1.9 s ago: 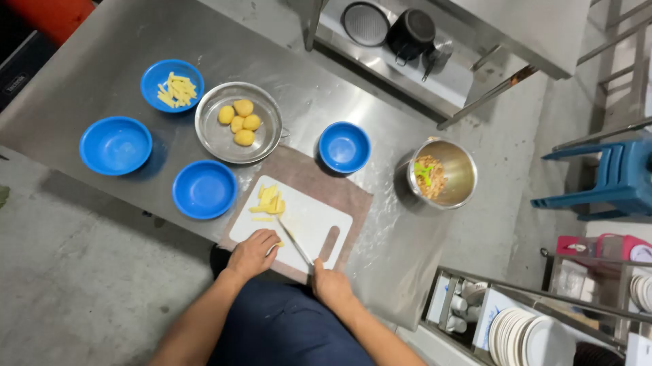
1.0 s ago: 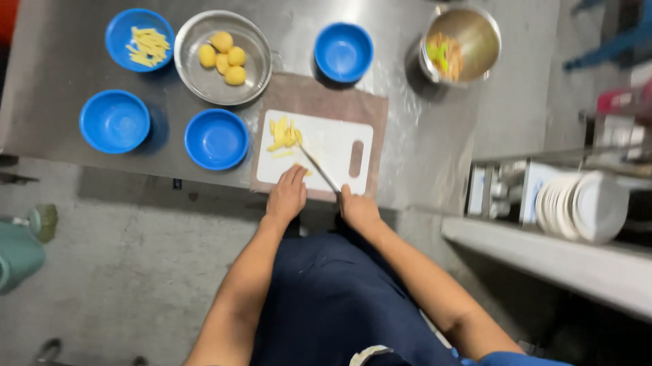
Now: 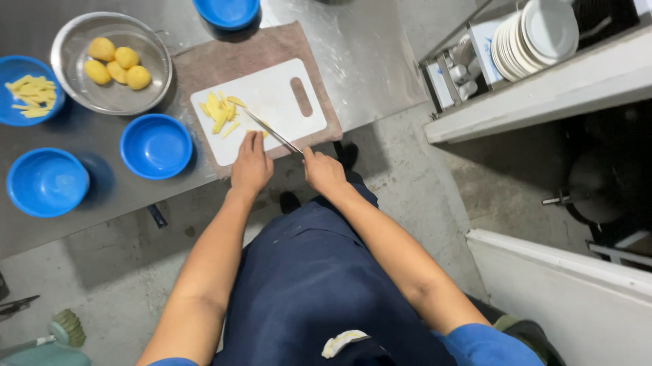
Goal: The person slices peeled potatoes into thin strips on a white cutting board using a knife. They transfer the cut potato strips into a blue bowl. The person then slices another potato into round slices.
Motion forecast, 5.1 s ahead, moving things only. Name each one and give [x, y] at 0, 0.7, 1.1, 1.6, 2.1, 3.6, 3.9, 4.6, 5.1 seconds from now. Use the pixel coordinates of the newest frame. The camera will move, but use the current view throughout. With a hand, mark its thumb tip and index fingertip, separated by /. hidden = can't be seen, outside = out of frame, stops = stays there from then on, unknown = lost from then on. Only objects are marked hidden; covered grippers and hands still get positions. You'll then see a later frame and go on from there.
peeled potato piece: [264, 133] [254, 137] [257, 146] stops
left hand: [265, 157]/[259, 133] [260, 154]/[255, 142] [263, 153]/[256, 148] [264, 157]/[261, 152] stops
right hand: [305, 161]/[308, 156] [308, 155]/[312, 149] [312, 157]/[313, 149] [312, 155]/[314, 149] [314, 158]/[316, 151] [311, 152]/[309, 147] [318, 147]/[316, 140] [313, 145]/[314, 137] [307, 155]/[310, 147]

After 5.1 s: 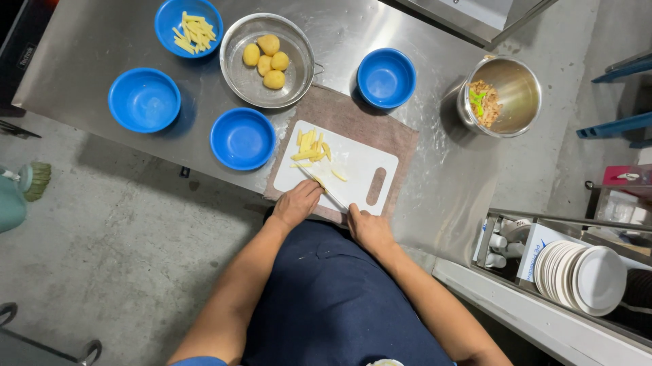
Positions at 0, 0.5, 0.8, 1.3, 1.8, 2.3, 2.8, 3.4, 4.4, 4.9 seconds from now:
kitchen knife with red and black handle: [334, 198] [339, 202] [339, 202] [332, 200] [342, 197] [346, 190] [353, 192] [346, 198] [338, 201] [336, 201]
left hand: [318, 197]/[321, 191] [317, 196]/[321, 192] [318, 197]/[320, 192] [316, 198]/[320, 191] [316, 198]/[320, 192] [328, 194]/[327, 178] [337, 188]/[335, 173] [308, 185]/[308, 180] [311, 198]/[315, 190] [313, 198]/[317, 190]
right hand: [348, 217]/[355, 213] [355, 225]/[359, 219] [356, 227]/[359, 222] [350, 222]/[351, 217] [359, 216]/[362, 211] [364, 208]/[368, 204] [370, 209]/[375, 205] [360, 219]/[368, 217] [356, 225]/[359, 220] [354, 225]/[357, 220]

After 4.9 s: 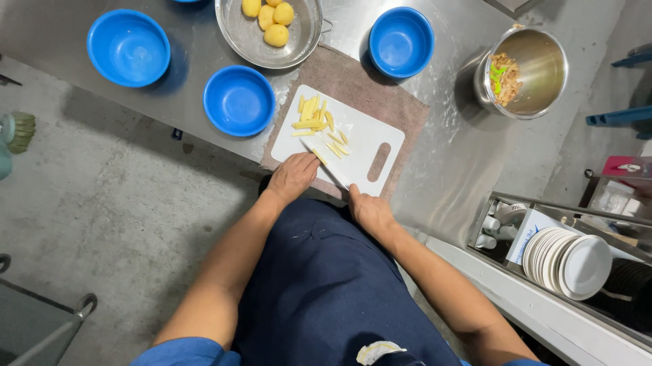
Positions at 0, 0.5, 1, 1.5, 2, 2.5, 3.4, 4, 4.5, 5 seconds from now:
kitchen knife with red and black handle: [336, 174] [335, 174] [349, 170] [360, 169] [374, 159] [376, 158] [348, 147] [344, 125] stops
blue plastic bowl: [239, 101] [239, 101] [239, 101] [239, 101] [239, 101] [239, 101] [239, 101] [227, 90] [251, 103] [225, 126]
left hand: [314, 170]/[318, 161] [314, 170]/[318, 162] [318, 171]/[321, 159] [317, 171]/[319, 156] [314, 170]/[315, 154] [313, 169]/[314, 153] [269, 138]/[260, 131] [205, 98]/[198, 101] [226, 115]/[216, 118] [215, 147]/[201, 143]
right hand: [353, 200]/[357, 196] [350, 195]/[355, 190] [366, 188]/[372, 183] [370, 187]/[381, 182] [378, 179]/[383, 180] [379, 175]/[389, 168] [361, 173]/[374, 159] [345, 150]/[349, 150] [336, 138]/[338, 134] [308, 123]/[302, 106]

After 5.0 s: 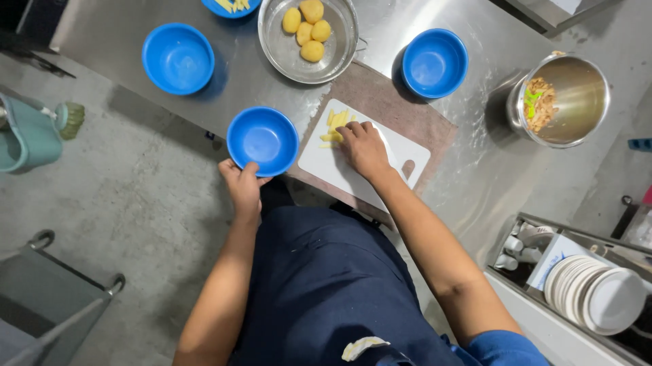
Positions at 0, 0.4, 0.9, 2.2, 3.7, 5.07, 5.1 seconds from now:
blue plastic bowl: [263, 141] [268, 119] [303, 113] [314, 116] [325, 120] [294, 103] [294, 102]
thin potato strip: hidden [334, 134] [347, 139] [306, 100] [307, 103] [284, 87] [284, 87]
thin potato strip: hidden hidden hidden [345, 147] [305, 108] [282, 95] [282, 95]
left hand: [254, 163]/[241, 158] [247, 136]/[231, 110] [277, 124]/[267, 95] [272, 105]/[277, 97] [277, 107]/[286, 100] [243, 95]/[252, 86] [243, 95]/[252, 86]
right hand: [343, 146]/[338, 130] [336, 139]/[335, 132] [352, 143]/[352, 142] [348, 146]/[353, 145] [310, 118]/[313, 110] [330, 145]/[338, 140] [330, 146]/[337, 141]

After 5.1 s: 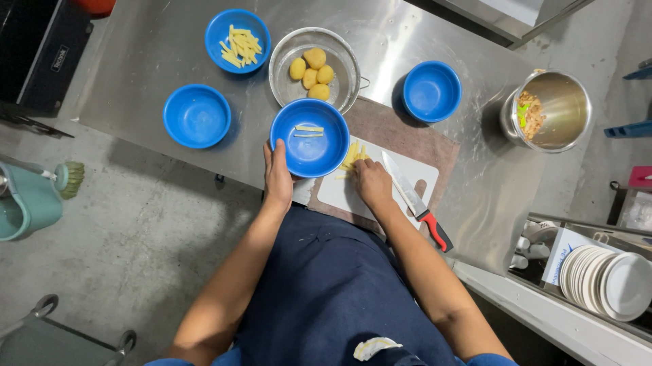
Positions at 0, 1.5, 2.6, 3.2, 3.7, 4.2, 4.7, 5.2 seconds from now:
blue plastic bowl: [310, 137] [319, 142] [316, 143] [320, 145] [328, 148] [316, 144] stops
thin potato strip: [310, 128] [319, 133] [315, 135] [320, 137] [327, 140] [315, 136] stops
thin potato strip: [309, 135] [317, 139] [314, 142] [319, 144] [326, 146] [314, 143] stops
thin potato strip: [354, 167] [317, 150] [313, 151] [318, 152] [321, 155] [313, 152] stops
thin potato strip: hidden hidden [353, 173] [385, 147] [320, 161] [312, 159] stops
left hand: [277, 142]/[279, 131] [287, 145]/[291, 135] [283, 147]/[285, 137] [289, 148]/[293, 140] [297, 151]/[298, 143] [284, 149]/[289, 141] stops
right hand: [352, 173]/[358, 167] [377, 159]/[379, 159] [352, 182]/[355, 177] [388, 158]/[393, 154] [336, 172]/[333, 163] [365, 137]/[366, 132] [351, 177]/[353, 166] [351, 171]/[356, 167]

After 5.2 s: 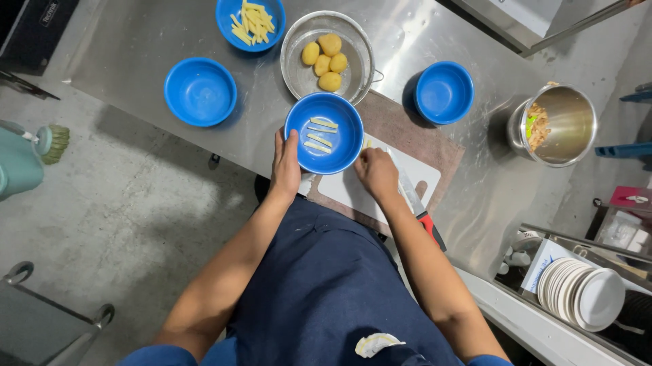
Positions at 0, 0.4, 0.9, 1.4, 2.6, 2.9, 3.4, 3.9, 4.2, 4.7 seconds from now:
blue plastic bowl: [324, 133] [330, 135] [333, 140] [335, 141] [307, 130] [310, 135] [314, 137] [316, 138] [317, 137] [326, 140]
thin potato strip: [324, 123] [330, 125] [332, 125] [332, 129] [306, 129] [309, 132] [312, 135] [314, 136] [315, 135] [324, 138]
thin potato strip: [320, 140] [326, 142] [329, 145] [331, 146] [305, 138] [307, 141] [310, 144] [312, 145] [313, 143] [322, 147]
thin potato strip: [318, 146] [324, 148] [327, 154] [329, 153] [303, 145] [304, 149] [308, 151] [310, 152] [310, 150] [319, 153]
thin potato strip: [364, 151] [379, 112] [334, 119] [330, 123] [308, 117] [310, 121] [314, 124] [316, 125] [317, 123] [328, 127]
small bunch of potato strips: hidden hidden hidden hidden [354, 143] [355, 142] [356, 142] [357, 142] [361, 139] [368, 124]
left hand: [290, 131]/[296, 122] [298, 133]/[302, 123] [305, 137]/[307, 127] [307, 137]/[310, 127] [274, 131]/[276, 122] [277, 134]/[280, 125] [281, 135]/[285, 127] [284, 134]/[290, 128] [286, 134]/[292, 127] [295, 136]/[299, 129]
right hand: [357, 163]/[362, 159] [384, 121]/[391, 118] [347, 127]/[348, 123] [346, 131]/[340, 124] [364, 150]/[367, 135] [349, 150]/[353, 127] [351, 158]/[357, 136] [349, 166]/[350, 148] [349, 160]/[353, 161] [366, 131]/[371, 124]

